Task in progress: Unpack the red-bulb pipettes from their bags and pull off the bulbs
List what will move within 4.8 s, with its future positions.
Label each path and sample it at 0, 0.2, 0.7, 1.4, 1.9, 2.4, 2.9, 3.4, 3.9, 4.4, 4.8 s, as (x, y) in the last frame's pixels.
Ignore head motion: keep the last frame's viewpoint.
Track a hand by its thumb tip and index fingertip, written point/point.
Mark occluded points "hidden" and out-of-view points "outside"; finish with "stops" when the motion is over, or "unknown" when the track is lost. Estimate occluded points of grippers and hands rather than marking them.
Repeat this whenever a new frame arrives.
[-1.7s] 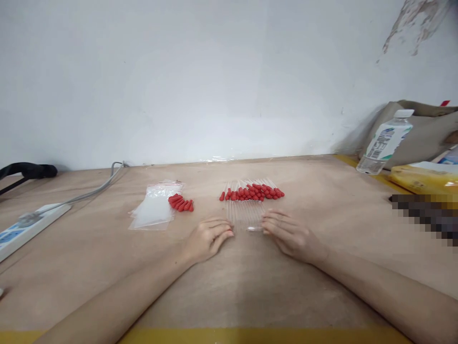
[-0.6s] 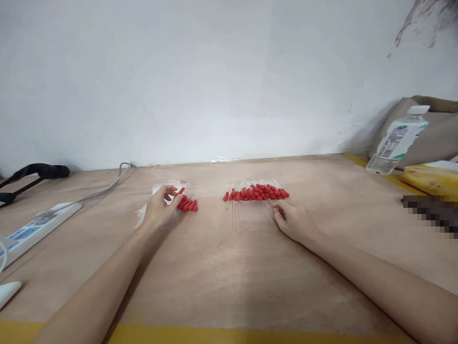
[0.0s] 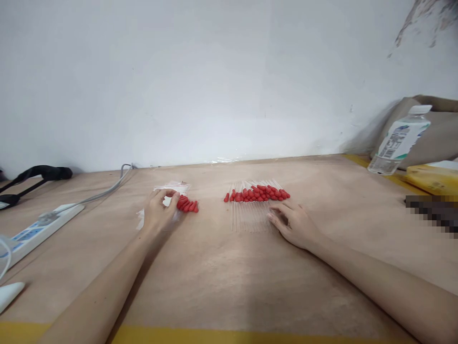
clear glass pipette: (230, 187) (230, 187) (232, 186) (231, 192) (233, 197) (229, 192) (255, 219) (253, 229) (254, 233) (256, 243) (266, 228)
red rubber bulb: (227, 198) (227, 198) (229, 197) (227, 203) (228, 213) (223, 211) (239, 221) (245, 231) (245, 237) (246, 245) (238, 237)
left hand: (178, 194)/(177, 197) (188, 195)/(184, 197) (228, 195)/(224, 202) (226, 202)/(226, 209) (228, 212)/(225, 220) (222, 213)/(220, 218) (233, 226)/(234, 225) (248, 234)/(252, 225) (250, 237)/(255, 233) (248, 245)/(252, 247) (241, 240)/(246, 242)
right hand: (271, 214)/(270, 211) (277, 210)/(272, 207) (277, 217)/(267, 205) (275, 223)/(264, 214) (270, 222)/(258, 213) (272, 215)/(266, 206) (266, 230)/(261, 208) (259, 233)/(253, 227) (260, 234)/(255, 233) (265, 245)/(258, 241) (279, 229)/(269, 226)

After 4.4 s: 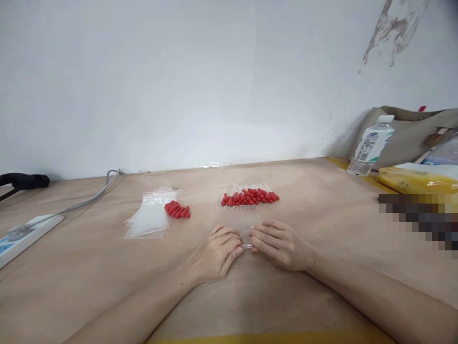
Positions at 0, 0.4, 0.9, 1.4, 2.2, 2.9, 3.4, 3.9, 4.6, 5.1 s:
clear glass pipette: (248, 247) (256, 231) (266, 209) (260, 216) hidden hidden hidden hidden hidden hidden
red rubber bulb: (238, 248) (230, 242) (185, 188) (167, 186) (169, 198) hidden hidden hidden hidden hidden
clear glass pipette: hidden hidden hidden hidden (228, 189) (228, 190) (221, 190) (242, 230) (240, 239) (240, 243)
red rubber bulb: hidden hidden hidden (223, 202) (223, 202) (224, 201) (211, 201) (225, 231) hidden hidden
left hand: (240, 249)/(244, 251) (233, 244)/(238, 246) (186, 192)/(189, 186) (170, 189)/(164, 186) (180, 199)/(175, 198) (228, 192)/(223, 193) (215, 199)/(214, 201) (226, 235)/(226, 232) (237, 244)/(242, 235) (237, 246)/(241, 240)
right hand: (256, 248)/(250, 244) (269, 231)/(260, 228) (271, 212)/(264, 209) (260, 222)/(257, 215) (258, 229)/(256, 216) (270, 215)/(256, 205) (266, 217)/(261, 205) (253, 237)/(246, 220) (245, 240)/(237, 236) (245, 244)/(242, 245)

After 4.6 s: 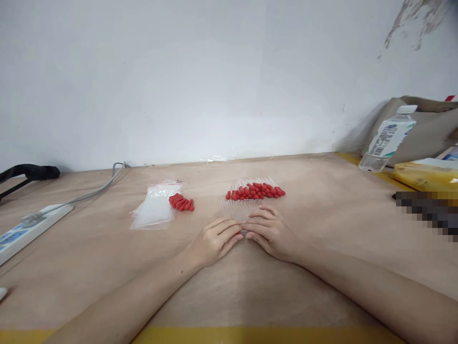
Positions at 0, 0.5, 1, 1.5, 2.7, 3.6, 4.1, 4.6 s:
clear glass pipette: (244, 232) (245, 236) (246, 240) (257, 230) (265, 214) hidden hidden hidden
red rubber bulb: hidden hidden (239, 240) hidden (168, 183) (175, 198) hidden hidden
left hand: (241, 237)/(246, 229) (241, 240)/(245, 234) (240, 242)/(246, 242) (228, 238)/(234, 237) (168, 190)/(162, 182) (189, 202)/(189, 202) (202, 198)/(202, 196) (227, 191)/(225, 195)
right hand: (250, 234)/(242, 230) (249, 238)/(246, 239) (253, 242)/(250, 240) (270, 233)/(263, 230) (265, 218)/(264, 210) (266, 220)/(261, 207) (266, 221)/(261, 204) (271, 213)/(262, 203)

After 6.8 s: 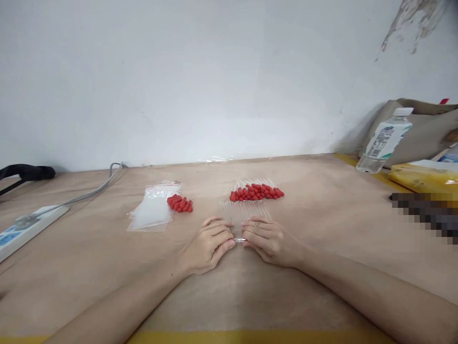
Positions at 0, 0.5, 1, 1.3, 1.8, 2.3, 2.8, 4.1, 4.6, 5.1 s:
clear glass pipette: (240, 241) (270, 202) (270, 205) (268, 214) hidden hidden hidden hidden hidden hidden
red rubber bulb: (233, 241) (219, 231) (154, 189) (166, 187) (168, 194) (169, 197) hidden hidden hidden hidden
clear glass pipette: hidden hidden hidden hidden hidden (236, 185) (239, 184) (245, 231) (241, 235) (241, 236)
red rubber bulb: hidden hidden hidden hidden (233, 196) (233, 196) (235, 195) (229, 232) (235, 235) (234, 238)
left hand: (232, 242)/(236, 244) (219, 234)/(223, 231) (167, 186)/(159, 181) (178, 188)/(170, 191) (170, 184)/(168, 195) (226, 194)/(220, 195) (238, 194)/(231, 196) (225, 237)/(224, 234) (238, 238)/(243, 233) (238, 239)/(244, 234)
right hand: (247, 243)/(243, 242) (278, 208)/(273, 206) (276, 211)/(272, 211) (274, 211)/(270, 209) (271, 211)/(268, 205) (273, 208)/(268, 205) (274, 207)/(268, 205) (250, 238)/(244, 226) (247, 237)/(241, 233) (247, 237)/(242, 238)

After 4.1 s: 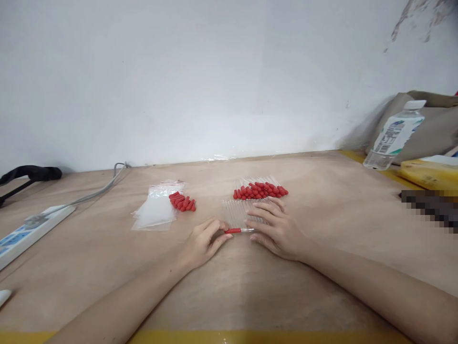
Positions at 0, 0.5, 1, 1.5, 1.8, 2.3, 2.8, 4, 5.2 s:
clear glass pipette: (248, 230) (244, 234) (244, 235) (245, 239) (250, 243) (280, 199) (279, 204) hidden hidden
red rubber bulb: (233, 231) (238, 234) (238, 237) (237, 240) (240, 243) (169, 180) (169, 188) (175, 195) hidden
clear glass pipette: hidden hidden hidden hidden hidden hidden hidden (240, 184) (244, 231)
red rubber bulb: hidden hidden hidden hidden hidden hidden (236, 195) (237, 195) (231, 231)
left hand: (228, 236)/(227, 233) (241, 237)/(246, 232) (241, 238)/(247, 233) (238, 242)/(242, 238) (244, 249)/(246, 243) (174, 182)/(175, 183) (178, 188)/(172, 191) (246, 188)/(238, 192) (235, 239)/(235, 228)
right hand: (253, 237)/(247, 225) (251, 237)/(244, 232) (251, 236)/(245, 237) (255, 241)/(248, 241) (262, 246)/(254, 244) (286, 205)/(279, 199) (285, 208)/(281, 208) (279, 208)/(271, 205) (251, 231)/(245, 230)

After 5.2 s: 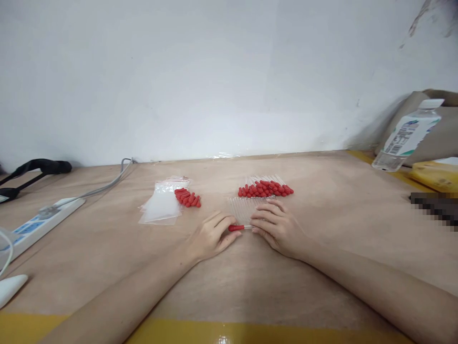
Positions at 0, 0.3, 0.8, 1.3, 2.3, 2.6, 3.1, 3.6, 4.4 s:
clear glass pipette: (248, 227) (249, 231) (249, 235) (253, 239) (283, 202) (282, 212) hidden hidden hidden
red rubber bulb: (236, 227) (243, 232) (242, 236) (240, 239) (177, 190) (179, 192) hidden hidden hidden
glass pipette with red bulb: hidden hidden hidden hidden hidden (241, 191) (241, 191) (239, 191) (232, 213)
left hand: (240, 235)/(240, 224) (246, 235)/(252, 228) (244, 240)/(249, 237) (239, 241)/(244, 240) (185, 187)/(180, 190) (177, 177)/(173, 182) (238, 191)/(231, 196) (241, 189)/(235, 192) (224, 214)/(226, 212)
right hand: (255, 228)/(249, 227) (255, 233)/(248, 230) (256, 239)/(251, 239) (270, 239)/(260, 236) (290, 207)/(284, 204) (287, 208)/(282, 207) (289, 204)/(281, 201) (288, 204)/(282, 201) (287, 203)/(282, 195)

